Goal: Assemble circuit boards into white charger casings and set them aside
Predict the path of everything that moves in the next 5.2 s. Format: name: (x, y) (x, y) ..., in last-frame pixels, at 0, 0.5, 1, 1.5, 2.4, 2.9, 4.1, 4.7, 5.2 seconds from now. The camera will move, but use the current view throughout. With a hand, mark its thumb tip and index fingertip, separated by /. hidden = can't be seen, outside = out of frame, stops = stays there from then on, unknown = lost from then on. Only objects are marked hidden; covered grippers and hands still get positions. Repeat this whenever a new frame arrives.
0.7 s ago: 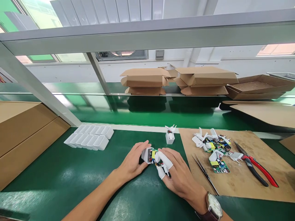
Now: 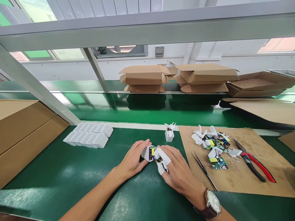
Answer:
white charger casing: (147, 153) (147, 153) (150, 158) (150, 154) (151, 156) (153, 155) (154, 156) (150, 146) (163, 133)
circuit board with plug cap: (153, 153) (153, 153) (154, 158) (150, 152) (151, 155) (149, 153) hidden (148, 143) (162, 129)
left hand: (147, 157)/(149, 140) (147, 157)/(149, 140) (152, 163)/(153, 142) (150, 158)/(148, 136) (151, 159)/(152, 147) (147, 154)/(149, 147) (156, 164)/(150, 144) (149, 150)/(145, 133) (162, 137)/(158, 121)
right hand: (166, 162)/(156, 149) (166, 163)/(156, 149) (158, 166)/(156, 151) (158, 159)/(150, 153) (159, 160)/(152, 155) (157, 161)/(151, 158) (158, 155)/(153, 150) (164, 146)/(164, 141) (171, 140)/(172, 130)

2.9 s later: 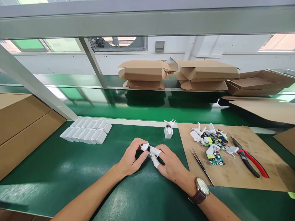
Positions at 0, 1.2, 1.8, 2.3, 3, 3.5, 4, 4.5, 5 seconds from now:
white charger casing: (152, 152) (153, 153) (149, 144) (163, 130) stops
circuit board with plug cap: (148, 150) hidden (147, 140) (161, 126) hidden hidden hidden hidden hidden
white charger casing: (99, 136) (99, 136) (99, 136) (99, 136) (112, 136) (148, 148) (147, 153) (142, 154) (143, 147)
circuit board with plug cap: (215, 159) (215, 159) (215, 159) (215, 159) (215, 159) (214, 156) (187, 158) (155, 164) (155, 162)
left hand: (146, 151)/(148, 144) (154, 161)/(149, 142) (147, 147)/(144, 130) (161, 134)/(157, 118) (111, 137)/(110, 139) (147, 154)/(145, 148) (147, 157)/(145, 154) (147, 160)/(141, 155) (146, 159)/(148, 147)
right hand: (156, 158)/(150, 155) (157, 151)/(152, 147) (163, 143)/(163, 138) (170, 137)/(171, 127) (162, 148)/(158, 136) (212, 156)/(214, 148) (194, 155)/(189, 146) (170, 167)/(161, 153) (164, 169)/(155, 152)

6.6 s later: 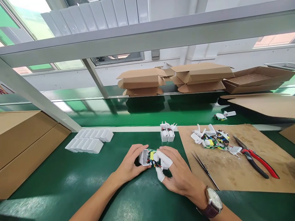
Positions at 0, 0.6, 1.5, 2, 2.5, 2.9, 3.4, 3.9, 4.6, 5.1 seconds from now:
white charger casing: (144, 158) (144, 158) (144, 158) (152, 158) (150, 158) (151, 160) (152, 158) (150, 158) (153, 158) (153, 159)
left hand: (149, 164)/(148, 145) (148, 161)/(150, 147) (149, 162)/(150, 148) (152, 166)/(153, 147) (154, 163)/(147, 140) (157, 169)/(143, 139) (151, 161)/(147, 146) (149, 160)/(146, 149) (153, 165)/(146, 144) (152, 165)/(146, 147)
right hand: (163, 165)/(156, 152) (162, 167)/(154, 153) (163, 168)/(153, 155) (166, 157)/(159, 149) (158, 163)/(149, 159) (159, 163)/(150, 162) (158, 163)/(151, 156) (157, 164)/(149, 159) (158, 153)/(151, 153) (158, 155)/(152, 154)

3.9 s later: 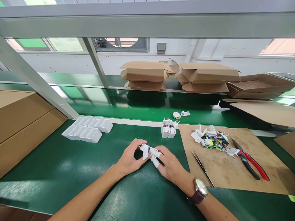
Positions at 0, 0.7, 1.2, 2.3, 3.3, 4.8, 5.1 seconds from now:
white charger casing: (150, 152) (153, 153) (153, 154) (157, 131) (160, 133) stops
circuit board with plug cap: (149, 152) hidden hidden (155, 128) hidden hidden hidden
white charger casing: (107, 126) (107, 126) (107, 126) (107, 126) (107, 126) (145, 144) (144, 143)
circuit board with plug cap: (177, 115) (177, 115) (177, 115) (177, 115) (150, 169) (147, 162) (152, 155)
left hand: (148, 155)/(146, 143) (152, 159)/(147, 139) (151, 159)/(148, 141) (155, 138)/(155, 121) (141, 145)/(140, 146) (146, 154)/(143, 132) (144, 150)/(142, 131)
right hand: (155, 159)/(148, 154) (158, 149)/(150, 148) (158, 150)/(151, 149) (148, 164)/(144, 158) (157, 154)/(153, 146) (158, 170)/(148, 160) (162, 161)/(154, 151)

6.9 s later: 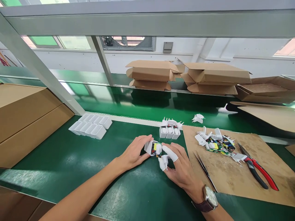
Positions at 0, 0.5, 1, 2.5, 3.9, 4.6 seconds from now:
white charger casing: (149, 147) (150, 148) (154, 152) (153, 153) (157, 154) (150, 145)
circuit board with plug cap: (156, 149) (156, 149) (157, 152) (151, 150) hidden (153, 142)
left hand: (149, 152)/(152, 136) (150, 153)/(153, 136) (153, 161)/(156, 139) (148, 151)/(152, 145) (156, 159)/(156, 142) (150, 148)/(148, 131)
right hand: (167, 158)/(163, 146) (166, 158)/(163, 144) (161, 159)/(161, 145) (156, 157)/(151, 151) (160, 150)/(154, 147) (157, 152)/(155, 143)

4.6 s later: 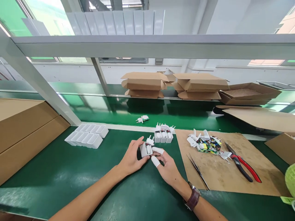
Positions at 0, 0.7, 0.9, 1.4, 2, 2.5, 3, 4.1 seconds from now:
white charger casing: (146, 150) (156, 134) stops
circuit board with plug cap: (143, 118) (143, 118) (141, 118) (158, 164) (150, 194) (146, 187) (151, 161) (151, 149)
white charger casing: (103, 131) (103, 131) (103, 131) (103, 131) (103, 129) (145, 148) (139, 146) (145, 152)
left hand: (146, 154)/(144, 137) (146, 127)/(145, 119) (136, 120)/(135, 118) (143, 141)/(140, 145) (104, 130)/(105, 133) (137, 140)/(142, 143) (139, 150)/(144, 143) (144, 156)/(147, 141)
right hand: (153, 156)/(150, 148) (168, 145)/(172, 133) (161, 152)/(159, 141) (155, 156)/(154, 144) (146, 168)/(146, 171) (142, 186)/(141, 170) (159, 172)/(150, 162) (161, 163)/(155, 154)

